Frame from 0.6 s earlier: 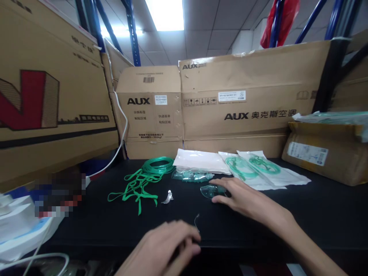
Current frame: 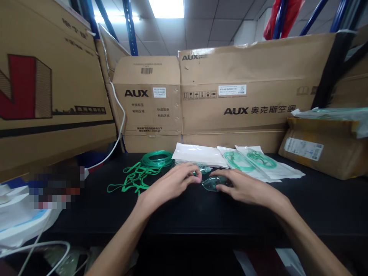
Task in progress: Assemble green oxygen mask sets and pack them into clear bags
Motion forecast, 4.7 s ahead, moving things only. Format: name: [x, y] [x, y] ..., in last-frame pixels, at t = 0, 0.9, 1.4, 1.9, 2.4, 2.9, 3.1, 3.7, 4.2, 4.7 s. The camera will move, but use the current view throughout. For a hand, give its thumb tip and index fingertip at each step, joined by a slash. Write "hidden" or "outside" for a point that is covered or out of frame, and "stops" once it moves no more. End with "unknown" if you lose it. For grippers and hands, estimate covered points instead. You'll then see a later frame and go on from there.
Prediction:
clear green oxygen mask: [213, 183] [211, 183] [211, 174] [214, 170] [208, 177] stops
silver metal nose clip: [196, 174] [199, 172] [200, 171] [203, 164] [202, 166] [204, 165] [204, 163] [208, 167] [211, 170] [205, 165]
left hand: [198, 178]/[200, 183] [205, 184]/[205, 182] [201, 169]/[196, 181] [204, 163]/[204, 176] [202, 160]/[204, 173] [202, 159]/[202, 176] [206, 164]/[205, 176] [208, 174]/[206, 176] [213, 176]/[208, 179] [205, 169]/[201, 175]
right hand: [216, 186]/[208, 176] [211, 186]/[207, 182] [210, 176]/[208, 170] [202, 171]/[200, 163] [201, 171]/[199, 164] [201, 171]/[200, 162] [203, 171]/[201, 160] [209, 171]/[213, 169] [211, 170]/[216, 171] [205, 166]/[202, 163]

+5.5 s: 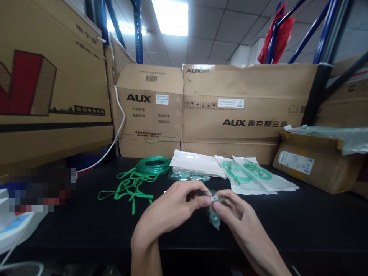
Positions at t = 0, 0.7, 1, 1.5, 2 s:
clear green oxygen mask: [214, 212] [217, 209] [215, 196] [217, 212] [217, 218]
silver metal nose clip: [214, 199] [213, 199] [210, 188] [213, 200] hidden
left hand: [212, 201]/[210, 205] [210, 199]/[212, 202] [206, 188]/[207, 193] [211, 198]/[213, 205] [210, 207]/[209, 213]
right hand: [215, 202]/[213, 202] [212, 202]/[213, 204] [208, 188]/[210, 193] [213, 200]/[214, 204] [215, 204]/[212, 209]

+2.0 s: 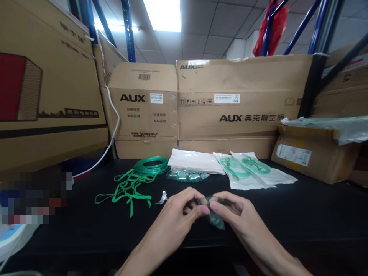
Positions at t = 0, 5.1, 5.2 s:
clear green oxygen mask: [215, 216] [207, 210] [211, 211]
left hand: [208, 206]/[208, 212] [199, 219]/[207, 223] [201, 224]/[211, 229]
right hand: [212, 203]/[209, 208] [238, 274]/[219, 237] [228, 253]/[212, 224]

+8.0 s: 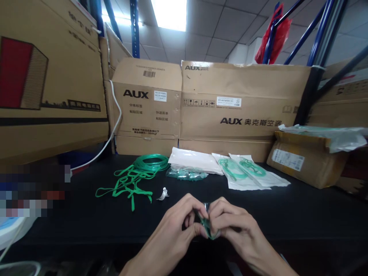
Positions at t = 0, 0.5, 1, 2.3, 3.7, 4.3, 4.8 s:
clear green oxygen mask: [208, 221] [209, 219] [209, 222] [202, 220] [199, 221] stops
silver metal nose clip: [206, 208] hidden hidden [199, 219] stops
green elastic strap: hidden hidden hidden hidden [130, 186] [135, 169] [140, 158]
left hand: [201, 225]/[206, 224] [202, 227]/[210, 212] [201, 226]/[210, 224] [192, 218]/[188, 221] [138, 181]/[137, 184] [132, 162]/[131, 165] [145, 152]/[144, 152]
right hand: [212, 228]/[211, 246] [209, 227]/[207, 219] [212, 227]/[214, 239] [209, 229]/[193, 209] stops

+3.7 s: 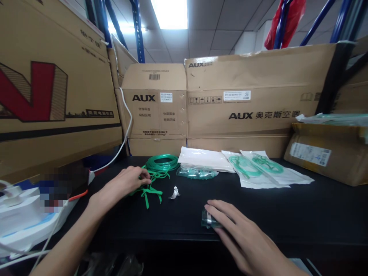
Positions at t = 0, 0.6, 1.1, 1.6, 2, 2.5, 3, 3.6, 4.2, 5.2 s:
clear green oxygen mask: [211, 219] [210, 218] [210, 218] [211, 219] [225, 209] [243, 202] [248, 201] [240, 193] [238, 197] [234, 212]
silver metal nose clip: [209, 219] [208, 218] [208, 218] [209, 219] [219, 208] [237, 200] [240, 199] [232, 185] hidden hidden
green elastic strap: [144, 185] [147, 169] [151, 159] [144, 147] [195, 188] [203, 197] [197, 200] [200, 196] [207, 196] [209, 197]
left hand: [151, 180]/[150, 183] [144, 163]/[143, 166] [155, 152]/[154, 153] [151, 142]/[153, 147] [195, 179]/[196, 185] [195, 188]/[203, 189] [218, 213]/[221, 217] [223, 202]/[224, 207] [223, 202]/[226, 204] [218, 203]/[222, 204]
right hand: [221, 230]/[203, 208] [221, 228]/[204, 209] [220, 228]/[203, 208] [221, 229]/[203, 209] [232, 218]/[217, 201] [248, 213]/[236, 194] [253, 212]/[240, 193] [238, 194]/[233, 184] [241, 195]/[235, 185] [237, 226]/[237, 211]

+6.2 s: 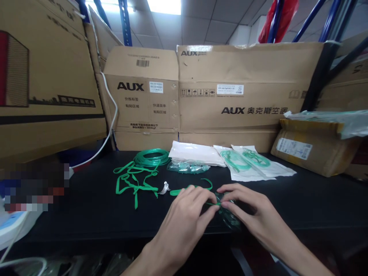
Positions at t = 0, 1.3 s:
green elastic strap: [197, 190] [209, 201]

